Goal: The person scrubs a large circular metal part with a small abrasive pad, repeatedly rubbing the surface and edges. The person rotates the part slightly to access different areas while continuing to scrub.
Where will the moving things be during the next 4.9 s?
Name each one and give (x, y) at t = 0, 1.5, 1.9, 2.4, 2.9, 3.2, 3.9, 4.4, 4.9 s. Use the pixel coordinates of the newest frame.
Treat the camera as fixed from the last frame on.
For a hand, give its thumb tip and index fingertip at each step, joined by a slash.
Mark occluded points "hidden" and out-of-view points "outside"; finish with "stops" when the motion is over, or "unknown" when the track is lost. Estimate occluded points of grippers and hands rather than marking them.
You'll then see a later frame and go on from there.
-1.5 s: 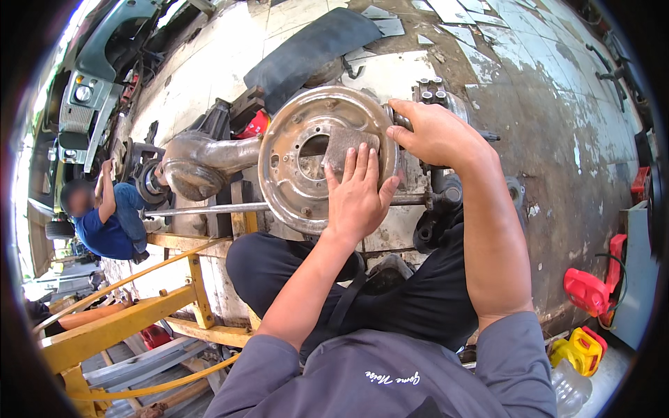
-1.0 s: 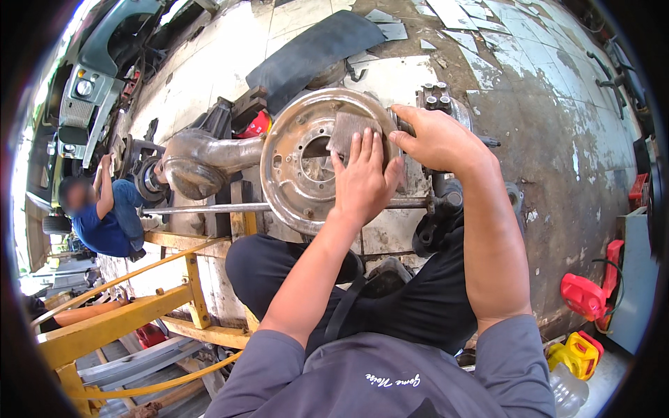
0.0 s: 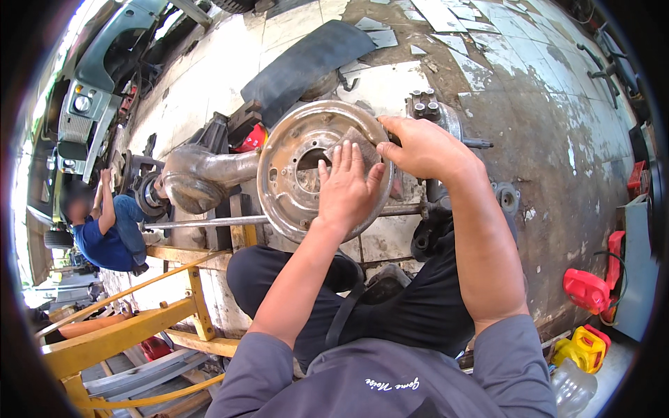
small gray-brown abrasive pad: (352, 153) (356, 147) (356, 143) (356, 145) (359, 158) (356, 151) (356, 148) (351, 144) (339, 163)
left hand: (380, 167)/(352, 145) (403, 159)/(356, 131) (401, 152)/(355, 127) (402, 158)/(356, 131) (412, 193)/(365, 149) (407, 176)/(358, 139) (404, 169)/(356, 136) (395, 158)/(354, 131) (394, 181)/(346, 156)
right hand: (385, 149)/(387, 127) (391, 141)/(394, 115) (392, 140)/(396, 114) unknown

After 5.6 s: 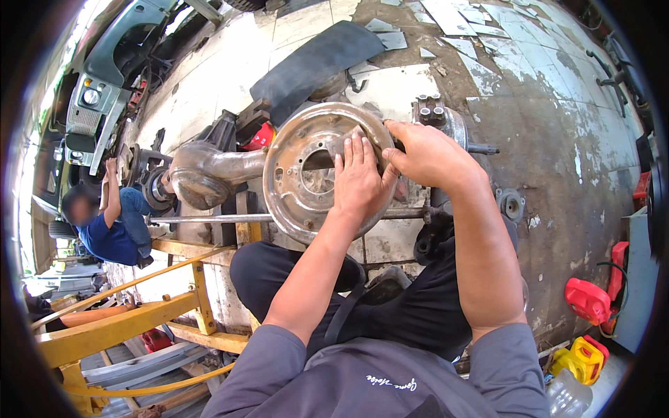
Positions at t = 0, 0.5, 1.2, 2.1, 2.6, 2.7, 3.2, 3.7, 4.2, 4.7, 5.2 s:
small gray-brown abrasive pad: (351, 149) (367, 154) (340, 163) (368, 155) (367, 153) (367, 152) (367, 149) (368, 153) (369, 159) stops
right hand: (391, 154)/(395, 132) (392, 155)/(395, 132) (411, 162)/(415, 149) (399, 143)/(407, 114) (399, 141)/(406, 113) (403, 145)/(410, 119) (399, 141)/(406, 114) (400, 143)/(406, 115) (401, 139)/(407, 111) (379, 150)/(386, 127) (394, 150)/(401, 125)

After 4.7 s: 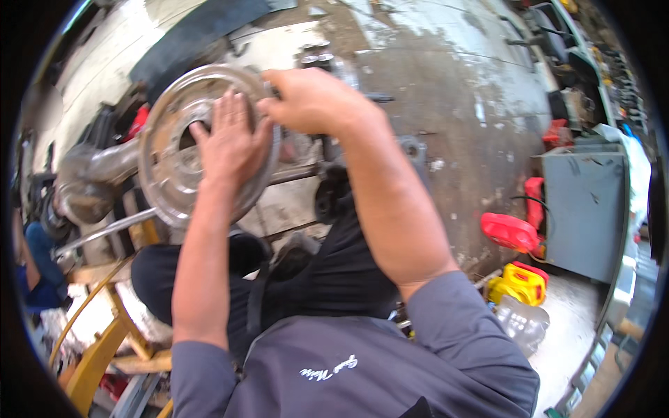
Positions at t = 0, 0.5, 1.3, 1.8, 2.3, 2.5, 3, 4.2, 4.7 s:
small gray-brown abrasive pad: (253, 120) (253, 122) (253, 128) (252, 108) (250, 111) (251, 116) (247, 107) (240, 110) (234, 141)
right hand: (263, 105)/(272, 80) (282, 103)/(289, 76) (287, 97)/(296, 69) (282, 103)/(288, 75) (281, 106)/(287, 77) (286, 100)/(291, 73) (278, 103)/(285, 87) (277, 103)/(285, 88) (279, 108)/(282, 81)

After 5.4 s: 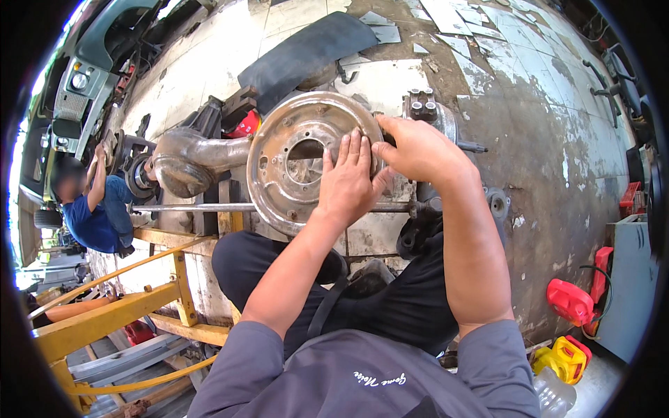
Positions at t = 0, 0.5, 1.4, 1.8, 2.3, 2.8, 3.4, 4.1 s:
small gray-brown abrasive pad: (354, 152) (343, 143) (337, 134) (326, 129) (336, 141) (322, 136) (333, 146) (317, 141)
left hand: (391, 172)/(360, 137) (383, 161)/(353, 130) (369, 143)/(342, 118) (361, 138)/(334, 116) (368, 157)/(342, 124) (365, 147)/(339, 119) (373, 163)/(344, 128) (350, 159)/(329, 122)
right hand: (382, 147)/(384, 123) (380, 146)/(384, 130) (371, 156)/(376, 147) (369, 159)/(375, 136) stops

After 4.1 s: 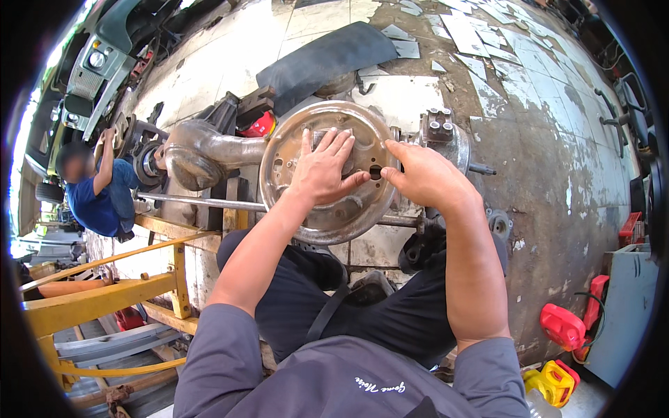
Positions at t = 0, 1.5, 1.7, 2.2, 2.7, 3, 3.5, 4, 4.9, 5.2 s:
small gray-brown abrasive pad: (333, 149) (336, 148) (336, 142) (343, 138) (346, 147) (350, 143) (350, 153) (347, 138) stops
left hand: (364, 170)/(346, 131) (369, 169)/(351, 134) (372, 162)/(353, 130) (383, 143)/(354, 120) (383, 156)/(357, 128) (388, 155)/(362, 128) (386, 164)/(363, 135) (385, 152)/(360, 125) (384, 148)/(356, 123) (389, 155)/(362, 124)
right hand: (388, 172)/(393, 145) (385, 174)/(392, 148) (385, 173)/(391, 148) (394, 166)/(398, 141) (390, 167)/(396, 144) (389, 168)/(394, 148) (388, 173)/(393, 147) (388, 174)/(394, 149) (393, 170)/(397, 146) (399, 165)/(403, 138)

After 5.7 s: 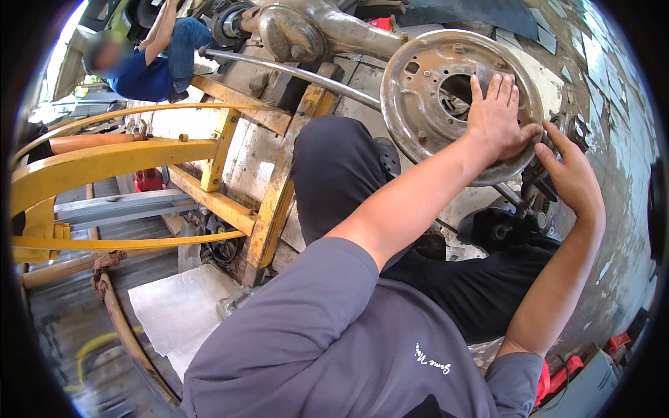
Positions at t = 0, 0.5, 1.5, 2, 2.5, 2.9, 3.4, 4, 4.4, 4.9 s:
round metal brake backing plate: (461, 107) (464, 107) (473, 104) (475, 107) (476, 105) (475, 106) (475, 106) (473, 106) (473, 104) (478, 108)
small gray-brown abrasive pad: (493, 90) (495, 91) (484, 82) (483, 108) (488, 97) (485, 107) (490, 108) (496, 105) (501, 110) (507, 114)
left hand: (540, 131)/(512, 83) (523, 142)/(512, 89) (515, 114)/(500, 80) (507, 139)/(499, 100) (514, 133)/(501, 93) (512, 139)/(501, 99) (512, 138)/(503, 101) (514, 136)/(509, 97) (519, 146)/(511, 103) (522, 155)/(518, 105)

